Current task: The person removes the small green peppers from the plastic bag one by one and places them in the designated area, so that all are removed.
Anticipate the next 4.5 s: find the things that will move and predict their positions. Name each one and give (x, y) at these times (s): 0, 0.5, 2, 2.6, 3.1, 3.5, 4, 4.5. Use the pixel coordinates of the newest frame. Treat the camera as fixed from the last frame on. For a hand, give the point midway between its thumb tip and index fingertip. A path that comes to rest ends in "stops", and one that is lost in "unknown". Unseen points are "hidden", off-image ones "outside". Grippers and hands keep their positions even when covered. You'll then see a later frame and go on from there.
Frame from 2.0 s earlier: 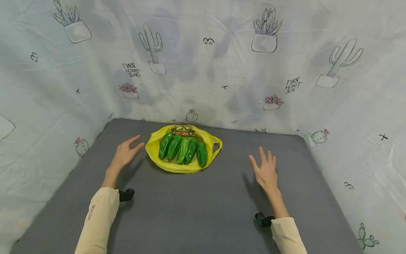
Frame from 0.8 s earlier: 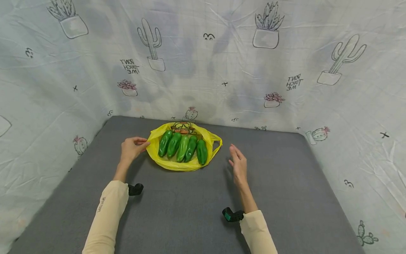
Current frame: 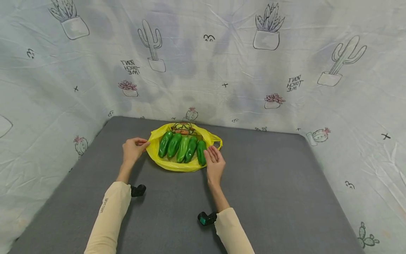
green pepper: (201, 152) (201, 152) (203, 151) (200, 149) (200, 147) (203, 145) (211, 143) (218, 144)
right hand: (206, 149) (202, 151) (201, 153) (198, 152) (199, 151) (202, 149) (211, 147) (218, 147)

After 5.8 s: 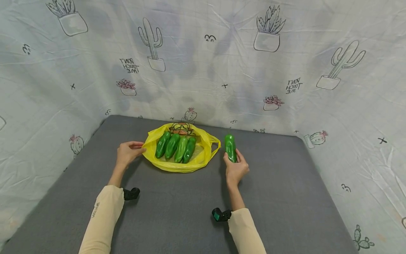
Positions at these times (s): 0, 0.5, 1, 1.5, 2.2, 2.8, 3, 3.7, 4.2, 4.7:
right hand: (230, 152) (230, 152) (228, 154) (227, 154) (226, 156) (225, 156) (225, 156) (228, 152) (228, 146) (218, 152)

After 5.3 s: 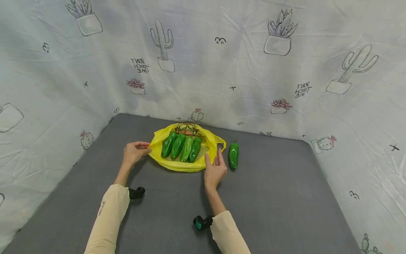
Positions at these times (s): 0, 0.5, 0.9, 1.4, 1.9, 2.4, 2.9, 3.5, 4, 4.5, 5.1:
green pepper: (195, 150) (195, 150) (195, 150) (195, 150) (197, 148) (198, 148) (198, 147) (199, 148) (199, 147) (199, 147) (211, 143)
right hand: (212, 151) (201, 150) (195, 144) (192, 144) (191, 146) (194, 146) (195, 146) (197, 150) (196, 148) (196, 148) (209, 144)

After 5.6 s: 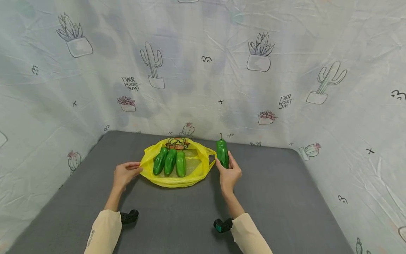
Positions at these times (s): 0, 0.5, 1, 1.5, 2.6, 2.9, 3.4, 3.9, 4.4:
green pepper: (223, 153) (238, 155) (247, 161) (244, 164) (238, 165) stops
right hand: (221, 156) (236, 157) (246, 163) (243, 166) (237, 167) (237, 167) (235, 168) (236, 167) (235, 162)

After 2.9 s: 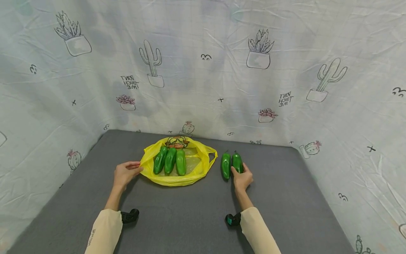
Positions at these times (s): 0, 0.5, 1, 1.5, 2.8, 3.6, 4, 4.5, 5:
right hand: (237, 166) (235, 166) (236, 165) (235, 161) (190, 156) (180, 160) (178, 160) stops

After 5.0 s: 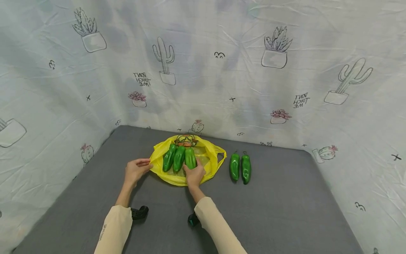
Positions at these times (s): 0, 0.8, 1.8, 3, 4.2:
light green pepper: (190, 159) (195, 154) (206, 154) (249, 155) (259, 164)
right hand: (186, 161) (193, 155) (205, 156) (249, 158) (259, 167)

